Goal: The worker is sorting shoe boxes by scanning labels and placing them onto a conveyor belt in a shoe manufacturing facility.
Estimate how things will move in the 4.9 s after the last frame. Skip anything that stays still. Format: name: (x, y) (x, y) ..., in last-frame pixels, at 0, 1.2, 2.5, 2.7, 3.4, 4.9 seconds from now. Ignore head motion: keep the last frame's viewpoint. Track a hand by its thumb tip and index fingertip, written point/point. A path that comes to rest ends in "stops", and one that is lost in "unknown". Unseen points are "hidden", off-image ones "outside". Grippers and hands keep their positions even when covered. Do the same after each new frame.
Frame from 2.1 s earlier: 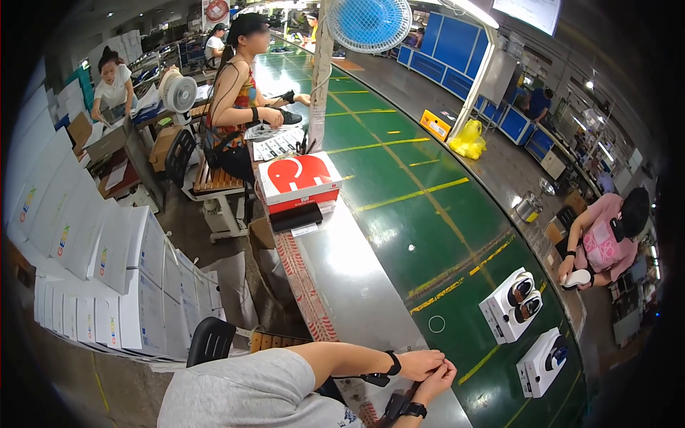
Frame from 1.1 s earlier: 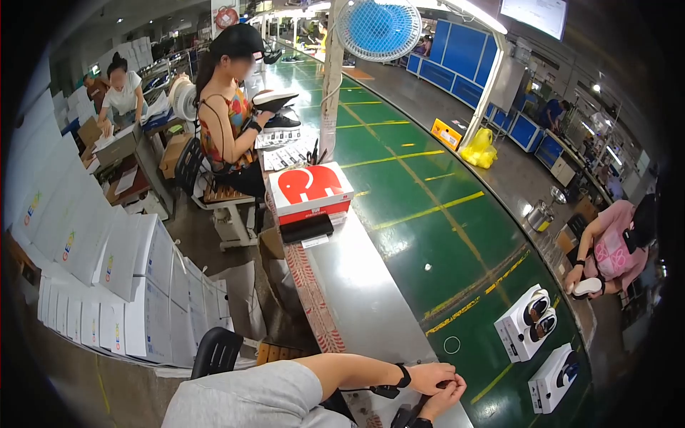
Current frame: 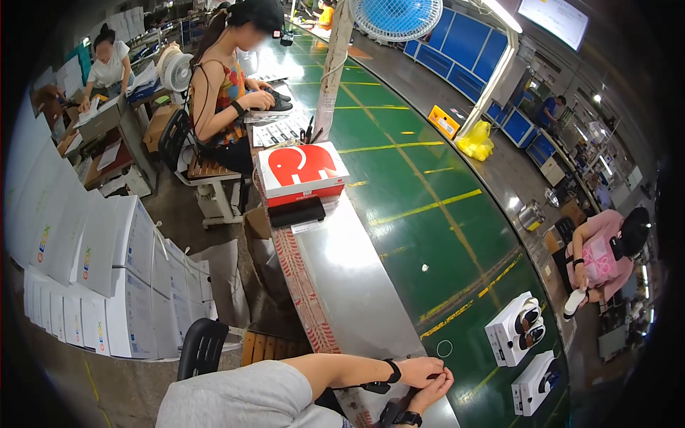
left hand: (437, 380)/(438, 376) outside outside/(463, 426) (420, 385)/(418, 385) (421, 374)/(427, 367) (430, 391)/(437, 379)
right hand: (446, 375)/(445, 370) (262, 375)/(258, 353) (303, 361)/(291, 358) (365, 383)/(355, 378) (419, 369)/(415, 366) (430, 377)/(427, 381)

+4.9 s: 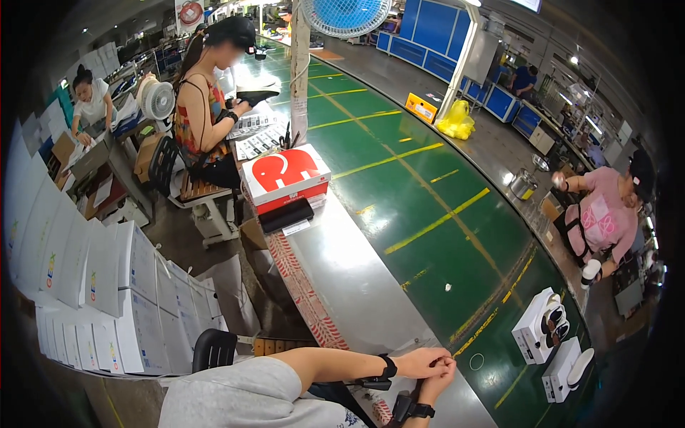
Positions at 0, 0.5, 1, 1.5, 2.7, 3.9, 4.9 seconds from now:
left hand: (444, 370)/(449, 357) (441, 370)/(448, 358) (443, 368)/(447, 359) (441, 367)/(447, 359) (432, 361)/(439, 350) stops
right hand: (442, 357)/(440, 362) (441, 356)/(439, 360) (440, 357)/(438, 361) (438, 358)/(436, 361) (426, 354)/(428, 352) stops

